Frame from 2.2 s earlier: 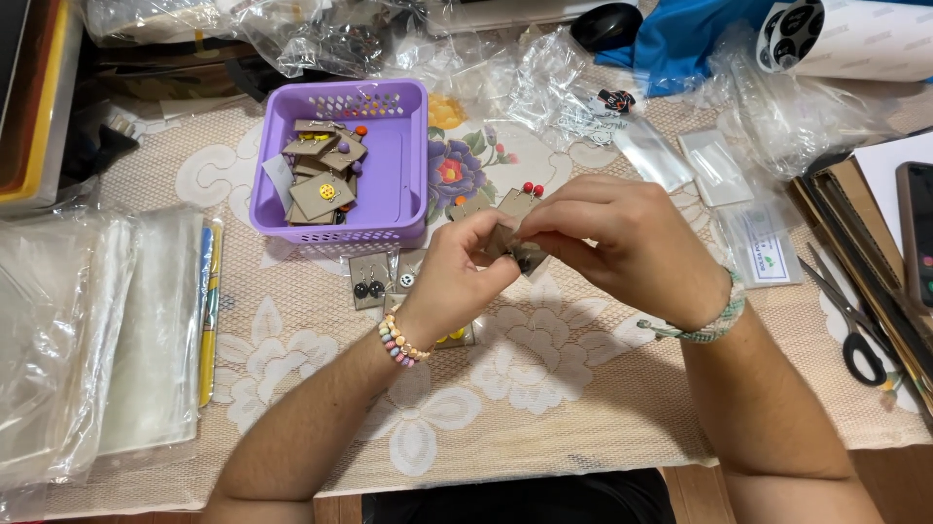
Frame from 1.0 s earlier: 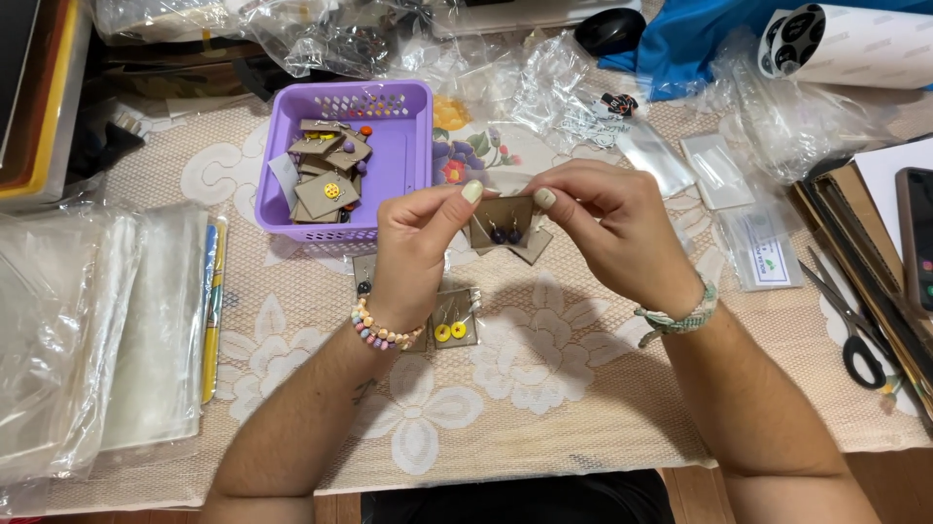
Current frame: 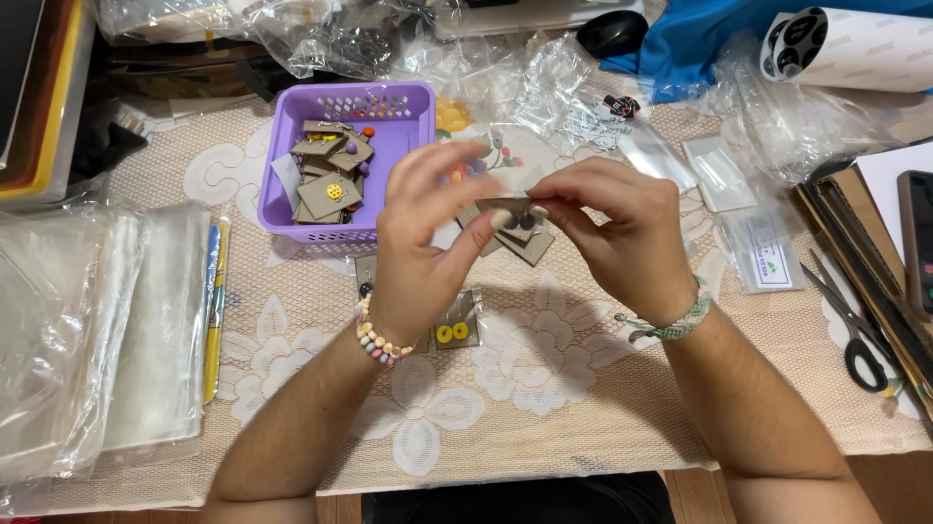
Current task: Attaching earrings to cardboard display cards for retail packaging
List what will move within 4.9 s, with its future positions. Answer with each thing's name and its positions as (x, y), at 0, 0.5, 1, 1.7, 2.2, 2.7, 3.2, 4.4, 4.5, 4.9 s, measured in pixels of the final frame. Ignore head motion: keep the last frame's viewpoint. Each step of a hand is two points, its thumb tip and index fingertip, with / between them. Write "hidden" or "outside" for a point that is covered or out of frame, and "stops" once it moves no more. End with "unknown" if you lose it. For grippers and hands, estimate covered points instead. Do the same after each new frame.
bagged card with dark bead earrings: (512, 217) (515, 218) (475, 259) (469, 283) (466, 271) stops
bagged card with yellow ring earrings: (456, 322) (456, 322) (456, 322) (456, 322) (443, 338) (453, 336) stops
small clear plastic bag: hidden hidden (641, 229) (641, 229) (641, 229) (636, 214) (655, 222) (565, 257) (548, 258) (533, 295)
left hand: (508, 208)/(505, 181) (497, 212)/(506, 203) (454, 197)/(442, 172) (439, 189)/(429, 168) (435, 188)/(426, 166) (439, 194)/(431, 171) (464, 226)/(467, 202) (520, 254)/(526, 246) (512, 262)/(522, 254) (516, 293)/(523, 260)
right hand: (538, 194)/(530, 192) (535, 208)/(534, 204) (494, 240)/(489, 236) (481, 262)/(480, 251) (448, 346)/(459, 328) (639, 218)/(648, 200) (657, 222)/(666, 207) (567, 245)/(557, 248) (566, 247)/(553, 245) (532, 297)/(529, 290)

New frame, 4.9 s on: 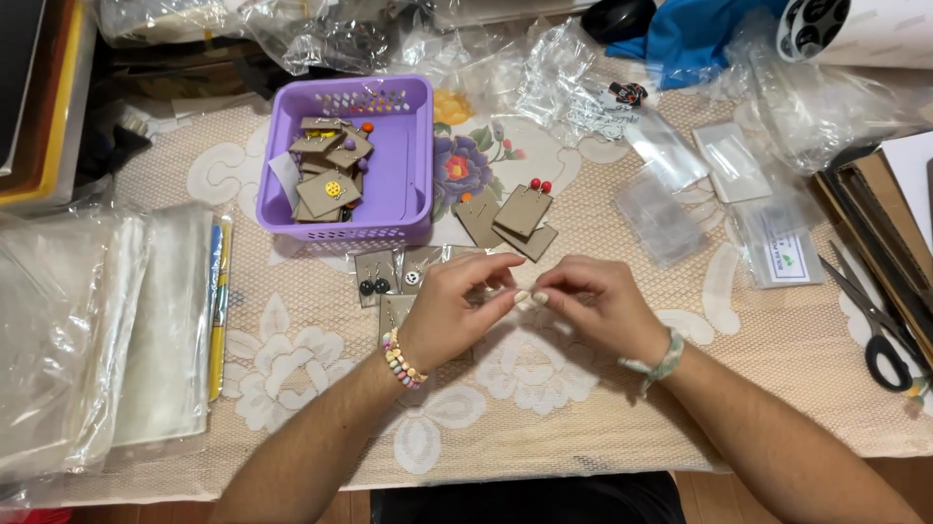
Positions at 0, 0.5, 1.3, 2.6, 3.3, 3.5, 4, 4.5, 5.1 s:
small clear plastic bag: (528, 301) (525, 300) (526, 313) (526, 315) (528, 198) (559, 212) (534, 216) (529, 218) (518, 237)
card with red bead earrings: (523, 211) (523, 211) (522, 211) (530, 188) (564, 117) (591, 121) (606, 124) (634, 123) (673, 222)
left hand: (516, 294)/(523, 261) (523, 292)/(514, 288) (521, 303)/(526, 302) (524, 307)/(530, 307) (515, 187)/(532, 175) (545, 208)/(553, 201) (536, 208)/(541, 201) (534, 211)/(536, 205) (537, 242)/(527, 227)
right hand: (535, 298)/(532, 291) (540, 292)/(532, 287) (524, 217)/(561, 199) (560, 173)/(560, 155) (612, 88)/(614, 83) (650, 92)/(663, 81) (699, 109)/(719, 92) (747, 122)/(768, 95) (821, 214)/(836, 190)

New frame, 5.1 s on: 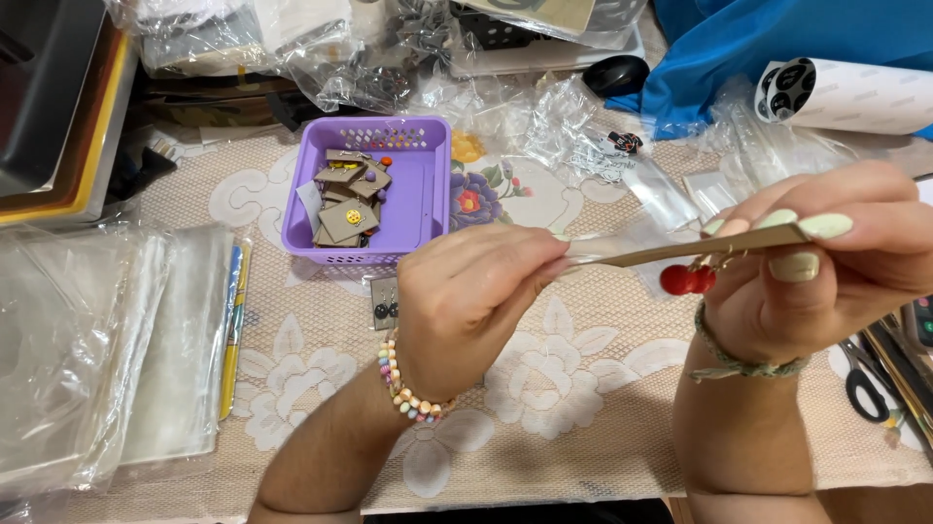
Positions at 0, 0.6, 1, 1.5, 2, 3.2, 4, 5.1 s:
small clear plastic bag: (601, 249) (602, 250) (594, 257) (582, 263) (562, 269) (544, 242) (551, 237) (552, 245)
card with red bead earrings: (692, 249) (694, 245) (670, 246) (640, 208) (597, 207) (567, 193) (563, 198) (564, 217)
left hand: (571, 263)/(563, 251) (574, 272)/(567, 258) (571, 271)/(570, 261) (562, 263)/(562, 240) (555, 249)/(561, 209) (573, 241)/(550, 172) (565, 243)/(557, 187) (566, 241)/(561, 165)
right hand: (812, 246)/(822, 228) (828, 250)/(830, 230) (776, 241)/(792, 226) (719, 186)/(735, 166) (633, 195)/(631, 137) (578, 238)/(575, 170) (563, 215)/(564, 205) (581, 251)/(601, 175)

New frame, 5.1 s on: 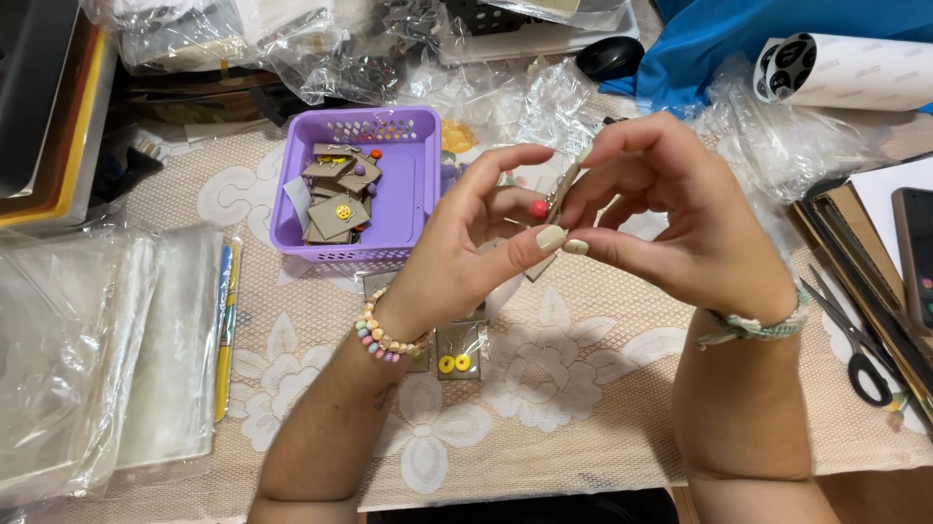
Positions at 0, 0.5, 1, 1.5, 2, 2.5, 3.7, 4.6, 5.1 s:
small clear plastic bag: (542, 240) (546, 261) (536, 251) (536, 250) (527, 244) (521, 248) (531, 243) (547, 249) (549, 253)
card with red bead earrings: (554, 211) (547, 214) (532, 208) (530, 212) (520, 208) (517, 214) (533, 219) (546, 231) (547, 235)
left hand: (556, 237)/(550, 156) (560, 245)/(569, 166) (533, 239)/(542, 160) (526, 232)/(534, 161) (515, 228)/(526, 158) (508, 217)/(524, 166) (532, 237)/(545, 157) (540, 259)/(559, 164) (547, 252)/(562, 172)
right hand: (572, 246)/(591, 167) (554, 235)/(567, 205) (560, 229)/(565, 228) (553, 220)/(559, 223) (548, 220)/(554, 221) (543, 229)/(550, 228) (554, 242)/(555, 239) (582, 254)/(575, 248) (574, 243)/(577, 240)

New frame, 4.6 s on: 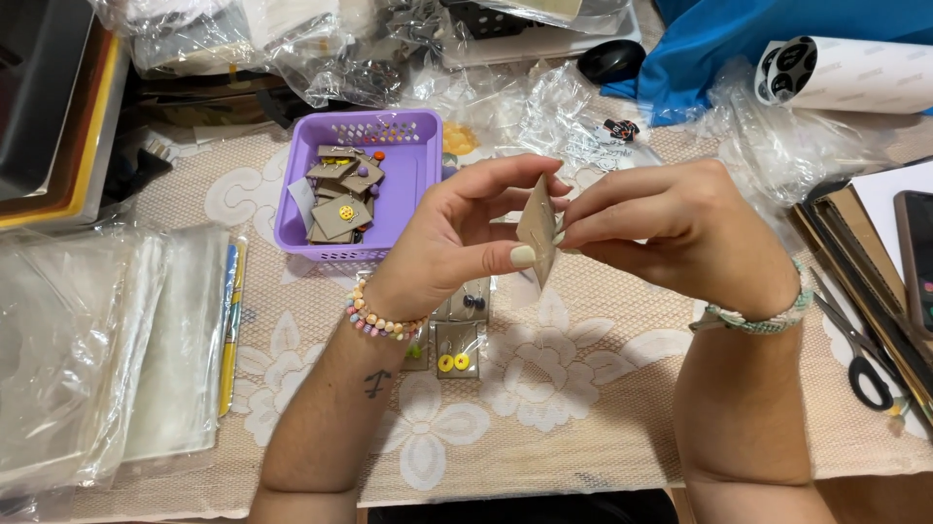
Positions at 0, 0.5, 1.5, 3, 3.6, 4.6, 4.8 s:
small clear plastic bag: (539, 247) (541, 252) (536, 257) (527, 244) (529, 226) (521, 200) (519, 200)
card with red bead earrings: (538, 230) (539, 234) (534, 247) (528, 241) (529, 229) (521, 200) (519, 201)
left hand: (531, 257)/(551, 165) (538, 251)/(555, 172) (528, 233)/(546, 190) (514, 241)/(558, 177) (521, 245)/(547, 160) (526, 200)/(511, 143) (496, 175)/(508, 163)
right hand: (573, 253)/(567, 247) (566, 242)/(569, 239) (555, 222)/(556, 218) (566, 207)/(554, 198) (550, 215)/(553, 199) (555, 179)/(551, 177) (553, 184)/(541, 175)

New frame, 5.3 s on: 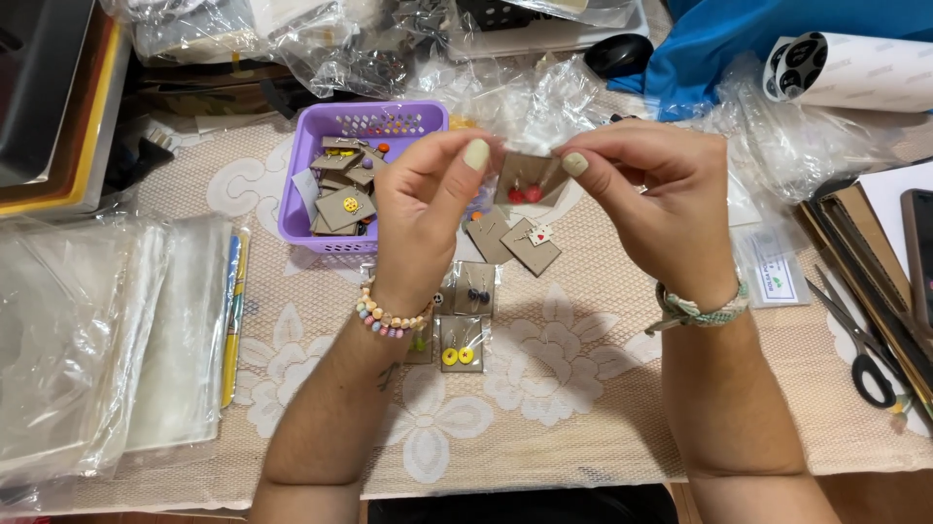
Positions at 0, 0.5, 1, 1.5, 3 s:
small clear plastic bag: (528, 176) (514, 195) (529, 179) (520, 185) (503, 187)
card with red bead earrings: (528, 179) (514, 201) (529, 184) (520, 189) (503, 187)
left hand: (478, 151)/(495, 138) (493, 154)/(504, 159) (502, 178)/(526, 149) (507, 179)/(513, 147) (485, 160)/(483, 161)
right hand: (562, 158)/(558, 151) (538, 183)/(549, 157) (552, 164)/(551, 141) (548, 168)/(546, 151) (529, 172)/(533, 157)

